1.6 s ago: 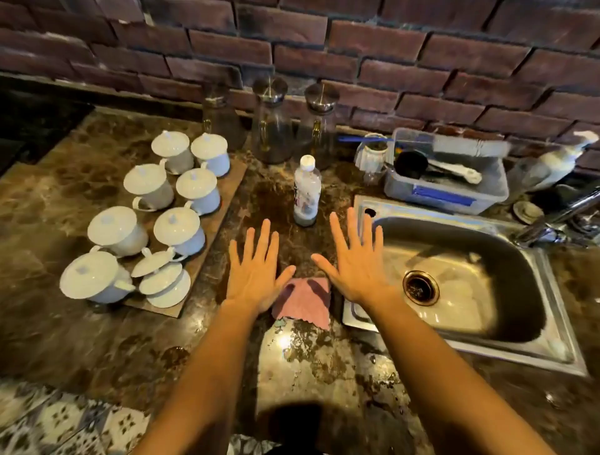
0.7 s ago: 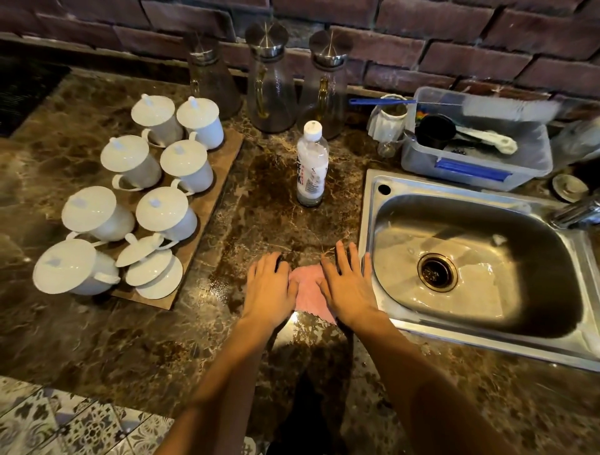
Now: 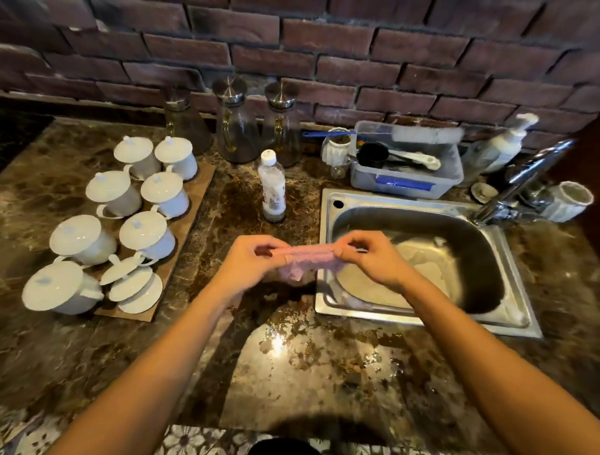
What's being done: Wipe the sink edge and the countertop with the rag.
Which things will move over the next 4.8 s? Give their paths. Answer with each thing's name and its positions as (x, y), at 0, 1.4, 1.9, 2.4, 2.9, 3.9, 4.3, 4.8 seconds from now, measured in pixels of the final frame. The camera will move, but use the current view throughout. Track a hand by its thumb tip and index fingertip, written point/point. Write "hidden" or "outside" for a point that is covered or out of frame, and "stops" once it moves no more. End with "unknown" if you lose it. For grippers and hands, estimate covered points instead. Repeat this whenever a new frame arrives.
pink cleaning rag: (307, 260) (369, 258) (337, 277) (340, 292) (369, 310) (468, 296) (403, 292) (382, 316)
left hand: (289, 262)/(292, 251) (336, 311)/(307, 289) (347, 323)/(308, 298) (353, 328)/(308, 299) (360, 332)/(314, 304) (382, 326)/(359, 306) (355, 338)/(336, 316) (346, 344)/(323, 324)
right hand: (335, 252)/(330, 251) (363, 239)/(349, 250) (338, 291)/(323, 281) (345, 302)/(328, 297) (373, 308)/(361, 312) (450, 265)/(445, 281) (386, 262)/(384, 282) (375, 301)/(382, 319)

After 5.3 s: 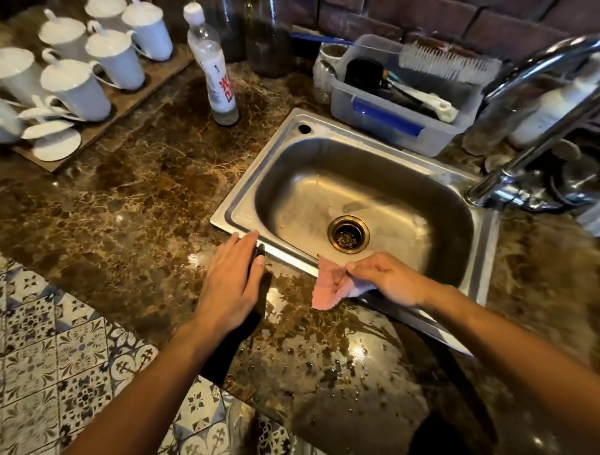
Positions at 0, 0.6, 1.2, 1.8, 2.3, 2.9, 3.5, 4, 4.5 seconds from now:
pink cleaning rag: (336, 283) (424, 248) (433, 264) (478, 281) (463, 303) (455, 313) (358, 263) (326, 186) (348, 177)
left hand: (260, 257)/(256, 231) (389, 207)/(412, 236) (419, 232)/(442, 241) (482, 274)/(500, 291) (475, 316)/(478, 320) (462, 314)/(449, 326) (373, 242)/(372, 257) (324, 153)/(341, 175) (342, 145)/(362, 155)
right hand: (342, 261)/(344, 289) (462, 210)/(414, 215) (478, 238)/(445, 239) (472, 370)/(497, 359) (477, 366)/(508, 353) (476, 365)/(507, 353) (473, 363)/(502, 349) (470, 359)/(498, 350) (401, 180)/(391, 178)

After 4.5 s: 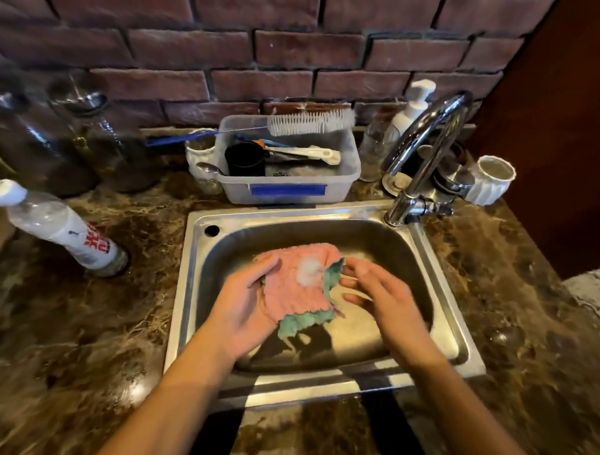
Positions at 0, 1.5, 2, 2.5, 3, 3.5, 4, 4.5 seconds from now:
pink cleaning rag: (300, 284) (300, 291) (264, 284) (269, 261) (309, 224) (278, 212) (233, 217) (221, 221)
left hand: (278, 257)/(300, 252) (298, 269)/(307, 268) (258, 258)/(269, 262) (209, 246)/(205, 240) (198, 247)/(180, 225) (193, 247)/(176, 223) (192, 247)/(180, 225) (180, 257)/(176, 233)
right hand: (358, 271)/(341, 263) (308, 260)/(297, 257) (261, 262)/(246, 258) (271, 249)/(263, 245) (309, 209)/(302, 213) (265, 215)/(280, 204) (223, 227)/(237, 208) (214, 225)/(215, 208)

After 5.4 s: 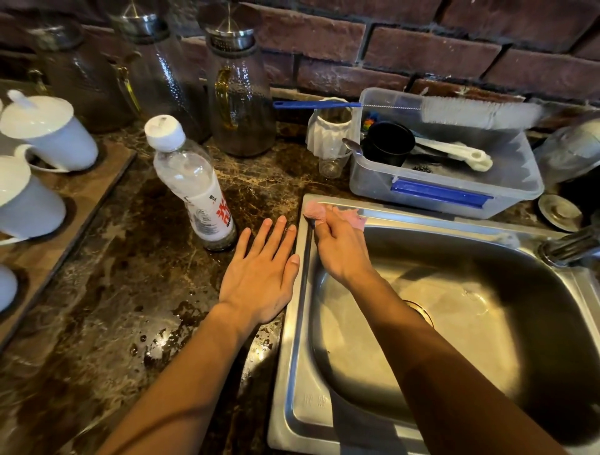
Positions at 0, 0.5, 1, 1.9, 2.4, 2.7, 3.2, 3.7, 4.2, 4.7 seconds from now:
pink cleaning rag: (334, 215) (325, 222) (313, 246) (384, 295) (434, 297) (477, 292) (528, 283) (578, 250) (533, 233) (511, 227)
left hand: (294, 256)/(291, 225) (288, 263)/(282, 230) (276, 272)/(274, 239) (363, 264)/(379, 269) (414, 270)/(423, 283) (464, 274)/(456, 278) (527, 278)/(527, 270) (495, 262)/(495, 222) (446, 265)/(453, 216) (431, 264)/(442, 217)
right hand: (319, 216)/(318, 203) (318, 227)/(309, 218) (315, 252)/(299, 237) (414, 277)/(387, 258) (458, 285)/(442, 255) (505, 284)/(485, 255) (560, 287)/(543, 262) (576, 258)/(592, 242) (531, 240)/(533, 226) (516, 226)/(510, 225)

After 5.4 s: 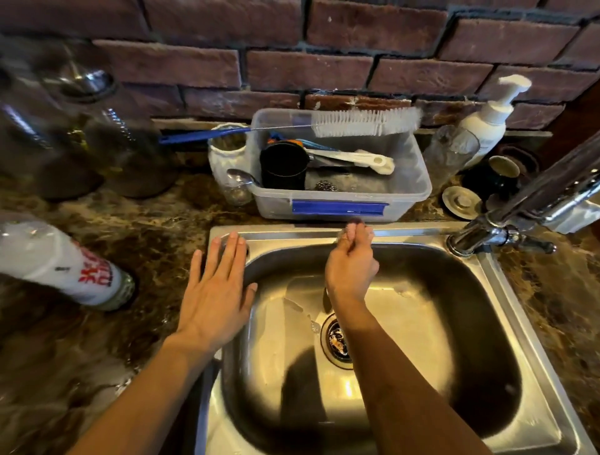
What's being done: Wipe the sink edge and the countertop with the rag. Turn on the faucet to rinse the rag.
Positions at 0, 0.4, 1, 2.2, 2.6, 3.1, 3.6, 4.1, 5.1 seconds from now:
pink cleaning rag: (354, 232) (294, 235) (279, 243) (222, 252) (226, 288) (215, 415) (276, 439) outside (413, 323)
left hand: (253, 285)/(240, 242) (233, 293)/(209, 252) (205, 304)/(199, 269) (194, 309)/(197, 276) (187, 329)/(195, 293) (157, 376)/(173, 331) (206, 410)/(242, 388) (461, 452)/(487, 432) (403, 322)/(397, 310)
right hand: (350, 227)/(355, 222) (287, 238)/(295, 222) (288, 242)/(283, 227) (224, 259)/(218, 243) (233, 304)/(213, 286) (231, 420)/(197, 421) outside/(259, 426) (506, 432)/(450, 387) (558, 250)/(549, 235)

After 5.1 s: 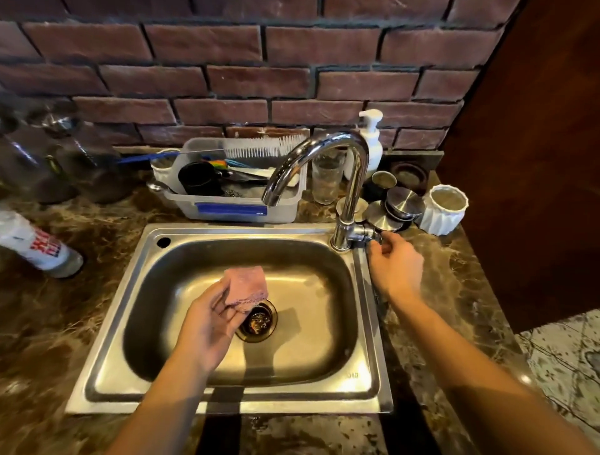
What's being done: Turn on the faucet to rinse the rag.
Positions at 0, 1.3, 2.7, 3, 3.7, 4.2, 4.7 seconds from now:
pink cleaning rag: (245, 286) (231, 284) hidden (248, 301) (238, 287) (246, 286) (245, 289)
left hand: (229, 282)/(238, 277) (218, 277)/(227, 273) (236, 288)/(248, 286) (236, 283)/(246, 290) (244, 281)/(255, 284) (239, 263)/(254, 272) (244, 272)/(255, 279)
right hand: (376, 239)/(381, 229) (333, 253)/(341, 237) (242, 297)/(241, 294) (270, 290)/(259, 293) (241, 268)/(234, 286) (243, 271)/(236, 289) (239, 292)/(241, 292)

